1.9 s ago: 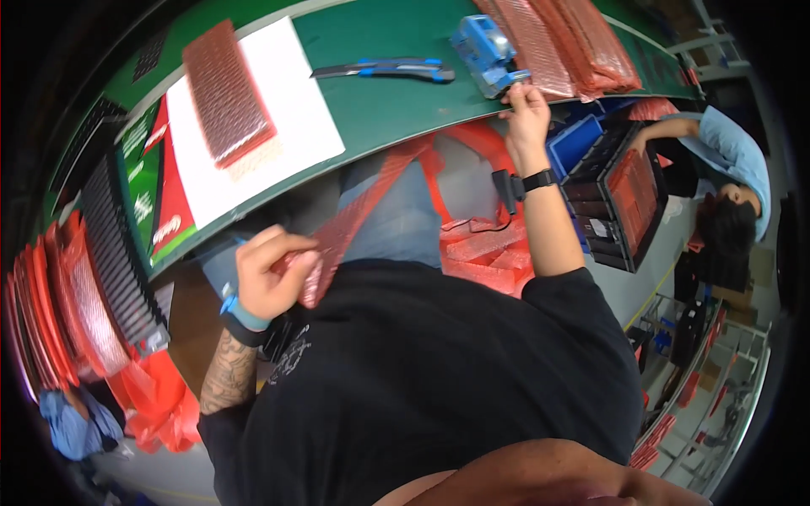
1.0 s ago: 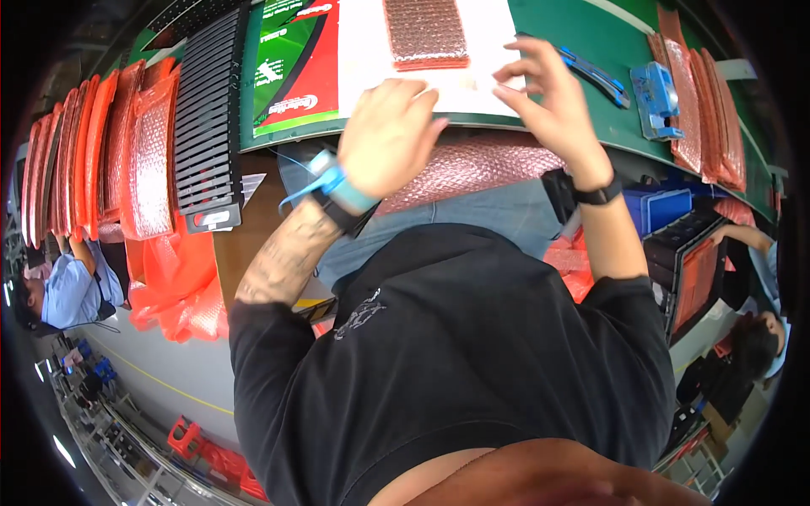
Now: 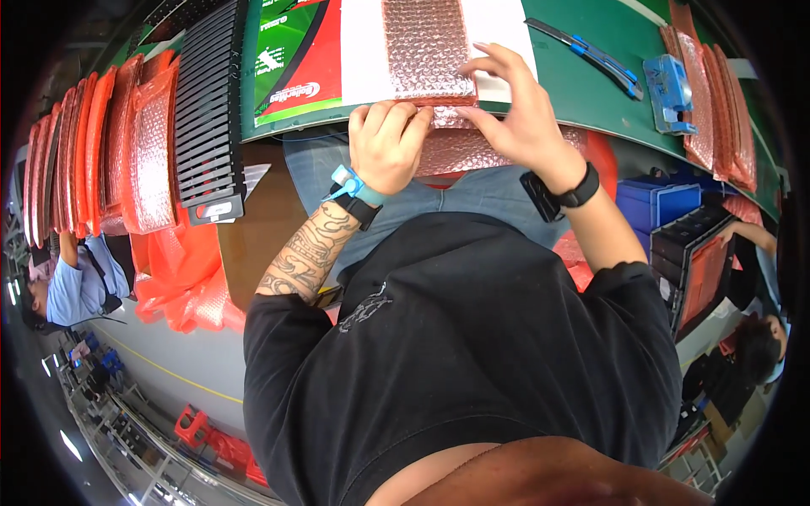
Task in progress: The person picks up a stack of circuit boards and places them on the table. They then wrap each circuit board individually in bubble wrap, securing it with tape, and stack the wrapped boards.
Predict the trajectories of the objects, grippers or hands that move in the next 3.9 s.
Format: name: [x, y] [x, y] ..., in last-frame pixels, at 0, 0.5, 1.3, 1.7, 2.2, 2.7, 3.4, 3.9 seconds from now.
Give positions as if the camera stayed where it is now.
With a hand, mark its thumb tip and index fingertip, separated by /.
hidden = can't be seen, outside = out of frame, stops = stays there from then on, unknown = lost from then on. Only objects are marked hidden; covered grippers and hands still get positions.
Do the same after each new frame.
bubble-wrapped circuit board bundle: [428, 48] [428, 46] [430, 33] [424, 16] outside outside [419, 11] [433, 6]
piece of clear tape: [466, 73] [428, 37] hidden hidden hidden hidden hidden hidden
left hand: [422, 127]/[429, 105] [412, 129]/[428, 117] [435, 94]/[425, 94] [436, 94]/[430, 84] [433, 84]/[427, 77] [451, 97]/[425, 79] [437, 77]/[417, 83] [452, 62]/[434, 77]
right hand: [465, 110]/[475, 45] [460, 98]/[436, 46] [469, 90]/[464, 49] [462, 98]/[474, 90] [448, 74]/[453, 59] [453, 70]/[459, 39] outside unknown

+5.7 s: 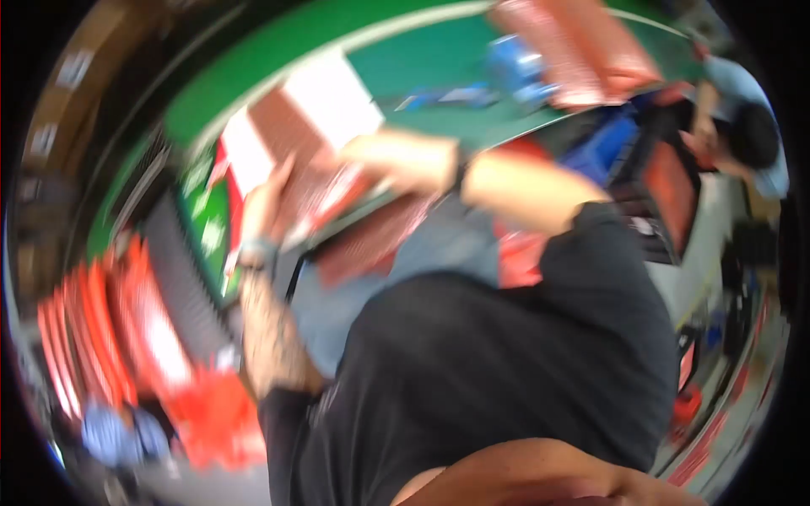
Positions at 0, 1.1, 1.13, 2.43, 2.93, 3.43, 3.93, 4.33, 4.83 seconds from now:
bubble-wrapped circuit board bundle: [301, 154] [652, 53] [658, 59] hidden hidden hidden hidden hidden hidden
bubble-wrapped circuit board bundle: [547, 49] [547, 49] [547, 49] [547, 49] [555, 57] [562, 55] [560, 47] [552, 50] [554, 55]
left hand: [285, 162]/[298, 161] [311, 170]/[310, 174] [310, 168]/[309, 172] [323, 170]/[318, 165] [309, 185]/[305, 180] [318, 183]/[314, 178] [365, 113]/[360, 110] [495, 14]/[472, 18] [505, 11]/[483, 11]
right hand: [341, 170]/[324, 169] [671, 74]/[663, 73] [671, 75]/[664, 75] [573, 93]/[553, 107] [584, 101]/[573, 107] [603, 85]/[599, 79] [598, 79]/[597, 71] [581, 82]/[573, 84] [579, 82]/[575, 97]

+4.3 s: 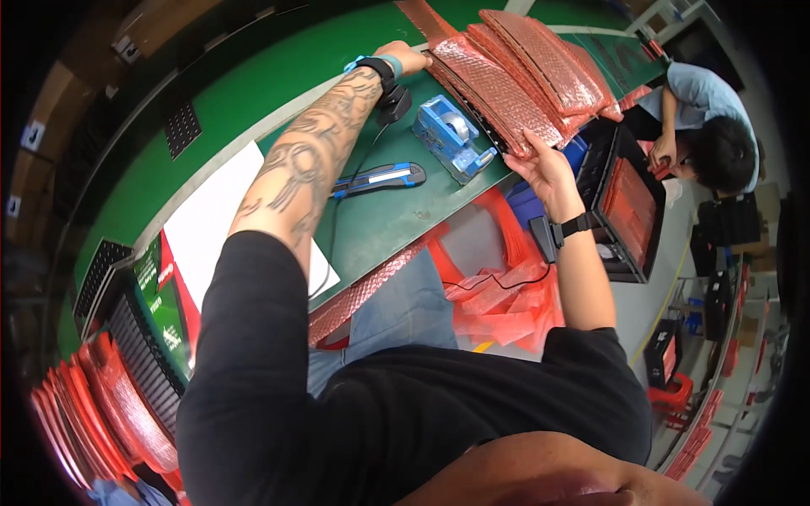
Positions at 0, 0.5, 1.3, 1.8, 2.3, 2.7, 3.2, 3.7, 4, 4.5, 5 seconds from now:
bubble-wrapped circuit board bundle: [494, 96] [496, 100] [492, 98] [526, 55] [410, 146] [395, 180] [406, 185] [413, 198] [424, 203] [266, 175] [254, 212]
left hand: [430, 61]/[406, 68] [443, 52]/[420, 53] [441, 45]/[425, 46] outside/[411, 11] [206, 138]/[215, 122] [202, 213]/[195, 224] [232, 202]/[227, 217] [283, 299]/[247, 240] [320, 304]/[297, 256] [293, 337]/[278, 210] [193, 309]/[256, 236]
right hand: [526, 130]/[518, 133] [525, 132]/[521, 146] [527, 141]/[517, 147] [602, 128]/[593, 111] [581, 175]/[558, 139] [565, 178]/[534, 142] [568, 184]/[534, 143] [573, 174]/[544, 136] [567, 173]/[538, 138] [620, 37]/[559, 4] [181, 117]/[164, 68]

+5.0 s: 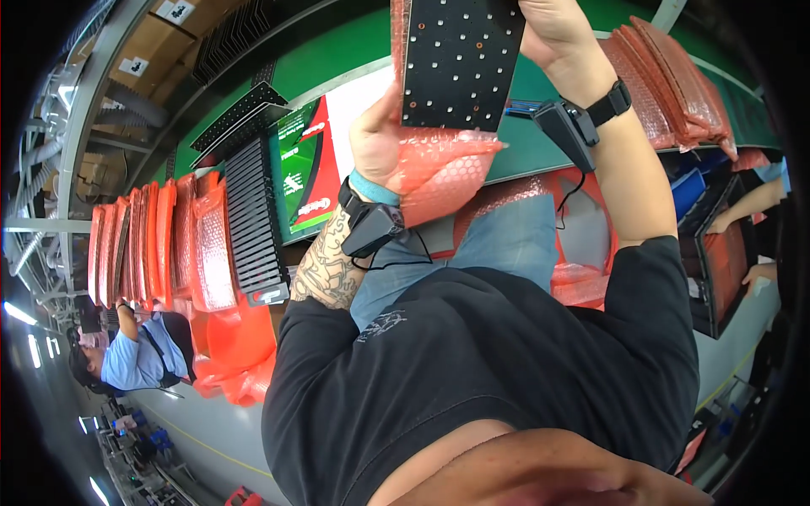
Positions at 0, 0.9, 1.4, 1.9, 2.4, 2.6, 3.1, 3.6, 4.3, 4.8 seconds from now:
bubble-wrapped circuit board bundle: [458, 61] [401, 126] [416, 161] [415, 139] [398, 123] [399, 126] [395, 136] [401, 133] [403, 136] [404, 120]
left hand: [399, 83]/[467, 62] [416, 122]/[466, 136] [335, 162]/[337, 226] [433, 241]/[485, 259] [499, 192]/[517, 156] [420, 195]/[402, 157] [408, 191]/[366, 150] [407, 193]/[372, 163] [405, 198]/[389, 169] [415, 200]/[420, 180]
right hand: outside [413, 133]/[413, 115] [400, 148]/[398, 135] [411, 177]/[404, 172] [415, 172]/[416, 178] [422, 180]/[417, 174] [424, 189]/[422, 165] [429, 192]/[435, 155] [429, 193]/[439, 159] [443, 194]/[455, 161]

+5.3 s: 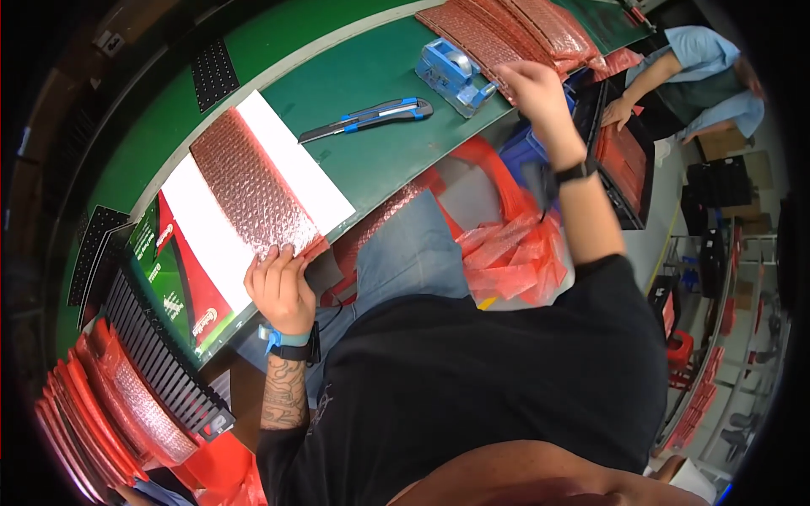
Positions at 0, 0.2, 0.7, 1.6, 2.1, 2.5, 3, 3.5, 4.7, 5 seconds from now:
bubble-wrapped circuit board bundle: [253, 187] [246, 188] [248, 190] [250, 193] [251, 192] [250, 191] [246, 193] [258, 221] [223, 186] [226, 175]
piece of clear tape: hidden hidden hidden hidden hidden hidden [471, 90] [331, 241] hidden hidden
left hand: [298, 266]/[297, 260] [296, 260]/[294, 257] [301, 259]/[299, 256] [298, 258]/[297, 255] [298, 258]/[296, 255] [299, 257]/[296, 257] [295, 258]/[290, 261] [297, 254]/[288, 253] [304, 249]/[288, 242] [309, 243]/[286, 237]
right hand: [492, 67]/[486, 72] [472, 73]/[477, 83] [477, 70]/[484, 80] [484, 77]/[480, 84] [477, 81]/[473, 89] [473, 84]/[468, 89] [471, 94]/[467, 104] [347, 243]/[351, 228] [304, 225]/[299, 214] [306, 212]/[299, 200]

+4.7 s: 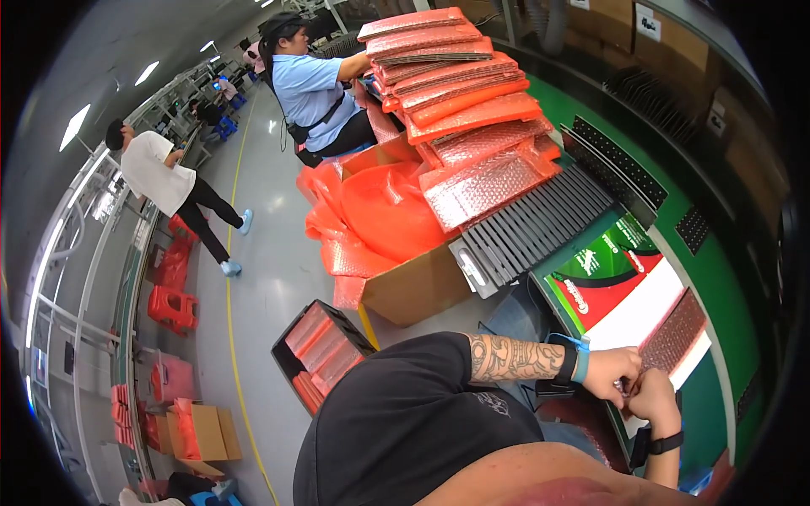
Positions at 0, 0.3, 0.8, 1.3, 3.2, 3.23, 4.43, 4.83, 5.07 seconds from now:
left hand: [615, 403]/[623, 391] [615, 405]/[627, 389] [616, 395]/[624, 385] [629, 352]/[622, 335] [705, 365]/[716, 363] [699, 361]/[711, 358] unknown
right hand: [627, 401]/[635, 397] [631, 399]/[639, 392] [643, 388]/[652, 386] [628, 390]/[633, 396] unknown

